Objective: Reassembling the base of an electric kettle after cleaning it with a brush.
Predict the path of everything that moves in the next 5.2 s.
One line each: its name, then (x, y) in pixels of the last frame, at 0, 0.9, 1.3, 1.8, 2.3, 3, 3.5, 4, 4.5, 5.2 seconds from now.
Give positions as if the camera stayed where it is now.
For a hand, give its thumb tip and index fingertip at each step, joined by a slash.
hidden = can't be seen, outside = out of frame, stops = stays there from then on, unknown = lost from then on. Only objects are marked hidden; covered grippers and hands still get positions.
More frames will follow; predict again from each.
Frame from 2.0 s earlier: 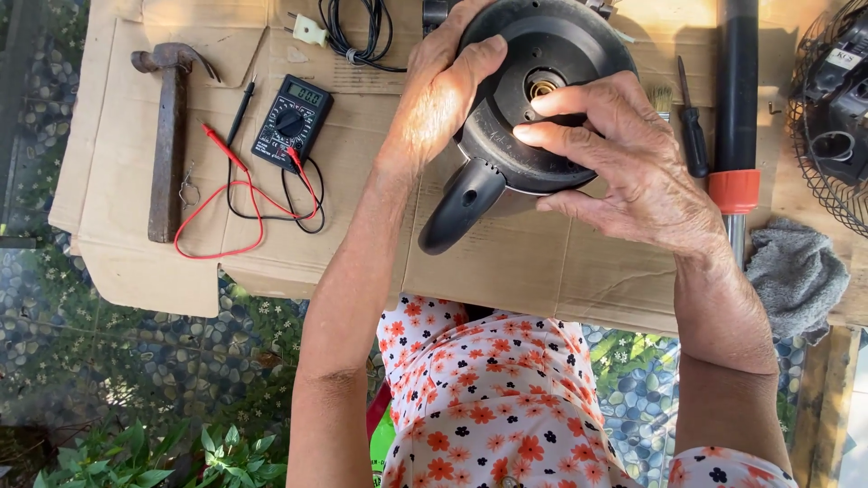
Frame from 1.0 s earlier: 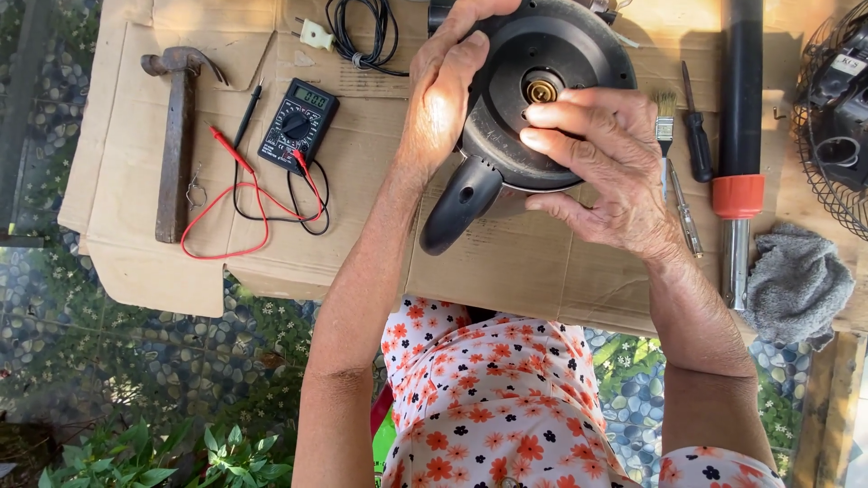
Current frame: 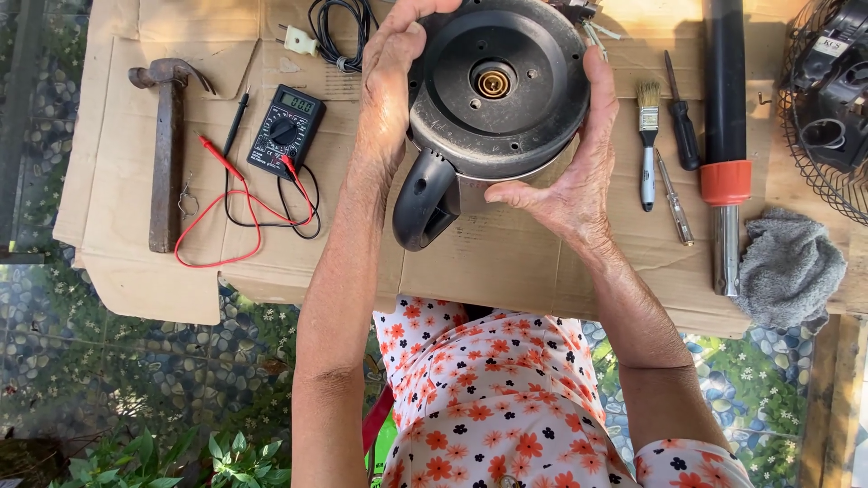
left hand: (417, 42)/(459, 9) (403, 42)/(443, 5) (397, 55)/(440, 13) (395, 46)/(441, 6) (406, 40)/outside (406, 57)/(443, 9) (417, 55)/(447, 37) (486, 184)/(446, 70) (527, 191)/(461, 85) (536, 191)/(467, 74)
right hand: (490, 200)/(599, 58) (486, 213)/(595, 58) (470, 219)/(585, 64) (485, 205)/(580, 54) (492, 202)/(575, 58) (498, 212)/(582, 61) (502, 214)/(588, 77) (511, 216)/(600, 84) (517, 231)/(608, 99) (537, 227)/(591, 105)

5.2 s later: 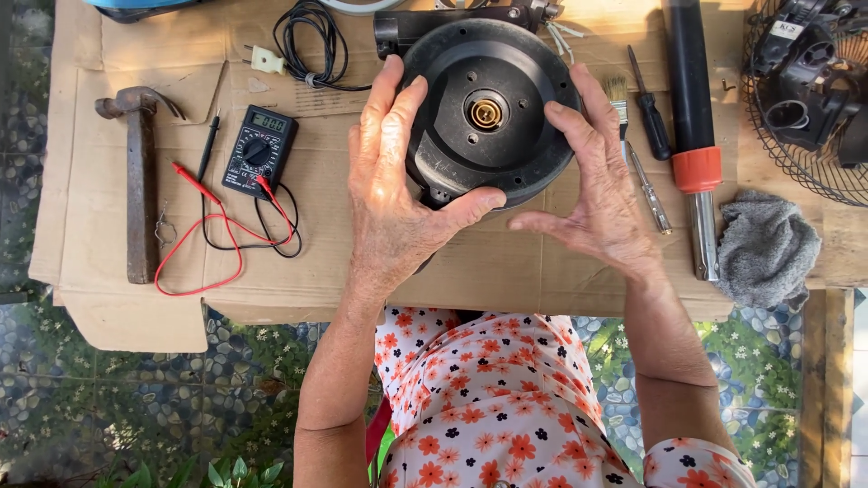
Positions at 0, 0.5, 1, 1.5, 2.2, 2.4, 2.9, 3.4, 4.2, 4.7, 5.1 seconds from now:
left hand: (503, 195)/(423, 85) (506, 201)/(428, 85) (510, 208)/(427, 88) (509, 216)/(429, 102) (457, 267)/(381, 153) (462, 276)/(390, 159) (453, 278)/(381, 155) (431, 277)/(361, 188) (413, 248)/(345, 144) (372, 203)/(349, 143) (366, 203)/(347, 148)
right hand: (509, 230)/(548, 107) (623, 159)/(625, 153) (591, 166)/(587, 158) (587, 152)/(586, 150) (573, 146)/(572, 142) (564, 126)/(566, 115) (520, 142)/(499, 84) (519, 154)/(512, 96) (495, 149)/(502, 95) (505, 142)/(509, 94) (495, 143)/(501, 99)

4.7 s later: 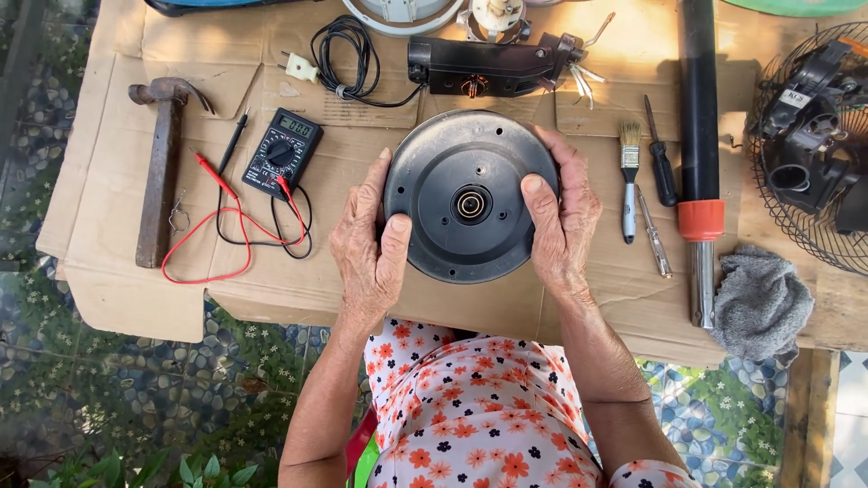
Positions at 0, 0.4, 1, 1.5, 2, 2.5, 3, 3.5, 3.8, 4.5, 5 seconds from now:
small dark screw: hidden hidden hidden hidden hidden (585, 178) (582, 178) (594, 168) (606, 158) hidden hidden
left hand: (398, 216)/(381, 157) (392, 215)/(379, 161) (399, 179)/(394, 138) (422, 156)/(414, 126) (439, 151)/(421, 130) (439, 154)/(422, 136) (439, 152)/(423, 136) (440, 155)/(421, 140) (441, 156)/(421, 139) (441, 147)/(411, 152) (438, 134)/(415, 134)
right hand: (532, 174)/(540, 130) (522, 174)/(532, 133) (504, 169)/(525, 134) (502, 162)/(518, 129) (500, 163)/(519, 131) (608, 156)/(604, 148) (587, 185)/(586, 177) (593, 180)/(598, 180) (614, 163)/(613, 152) (492, 157)/(480, 177) (476, 136)/(467, 157)

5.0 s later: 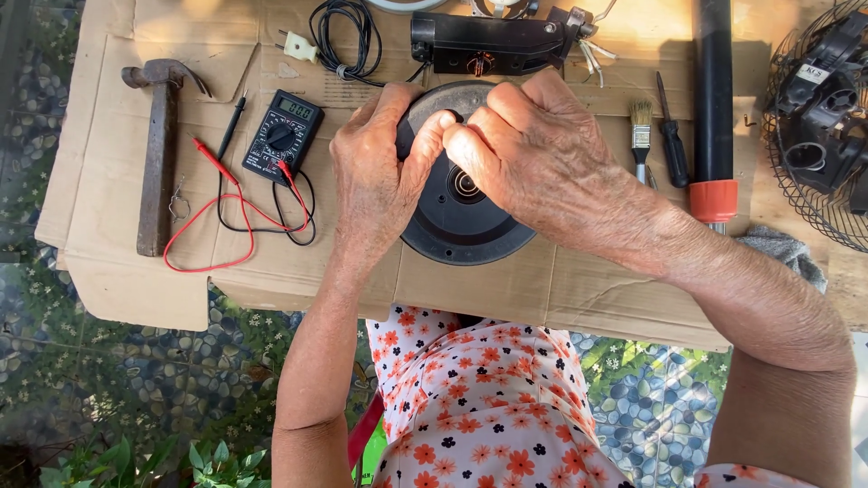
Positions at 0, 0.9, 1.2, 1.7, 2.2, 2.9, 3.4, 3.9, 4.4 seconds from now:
right hand: (484, 116)/(476, 139) (482, 86)/(486, 126) (493, 109)/(499, 141) (494, 133)/(472, 147) (508, 128)/(500, 140) (514, 125)/(512, 147) (494, 125)/(478, 127) (509, 117)/(481, 125) (505, 123)/(526, 142)

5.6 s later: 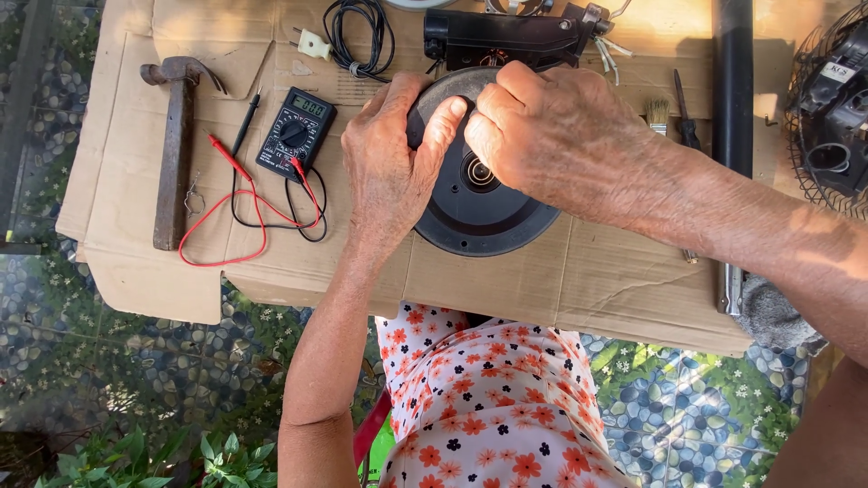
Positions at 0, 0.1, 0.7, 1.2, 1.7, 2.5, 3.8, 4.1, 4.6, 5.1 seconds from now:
right hand: (531, 100)/(523, 152) (526, 107)/(523, 150) (516, 98)/(515, 142) (499, 113)/(501, 132) (476, 119)/(530, 141) (519, 94)/(517, 120) (510, 96)/(524, 131) (524, 99)/(520, 143) (530, 100)/(517, 144) (535, 105)/(526, 139)

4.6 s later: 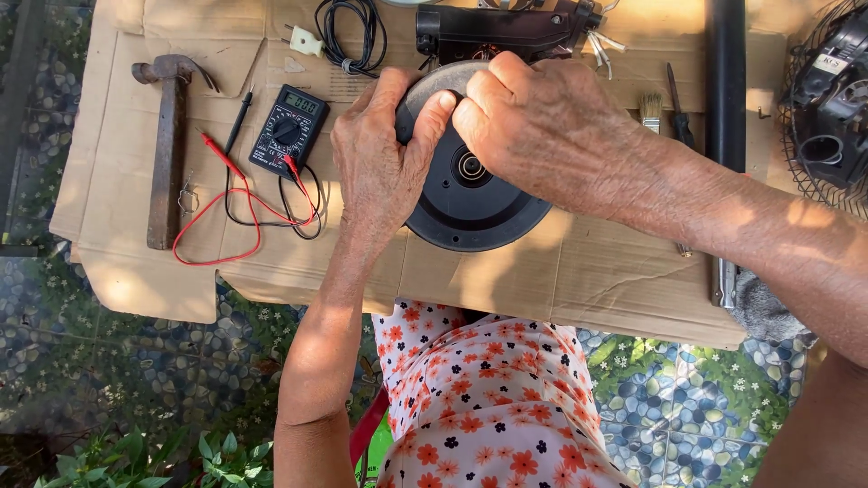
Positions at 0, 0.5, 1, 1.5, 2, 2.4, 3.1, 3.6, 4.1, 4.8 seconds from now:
small dark screw: hidden hidden (589, 155) (589, 155) (589, 155) (589, 154) (594, 160) (598, 186) hidden hidden
right hand: (521, 94)/(508, 139) (526, 99)/(517, 134) (641, 93)/(635, 108) (605, 176)/(604, 185) (592, 159)/(600, 166) (600, 168)/(602, 173) (604, 172)/(602, 170) (624, 160)/(625, 160) (536, 130)/(541, 137) (522, 101)/(502, 132)

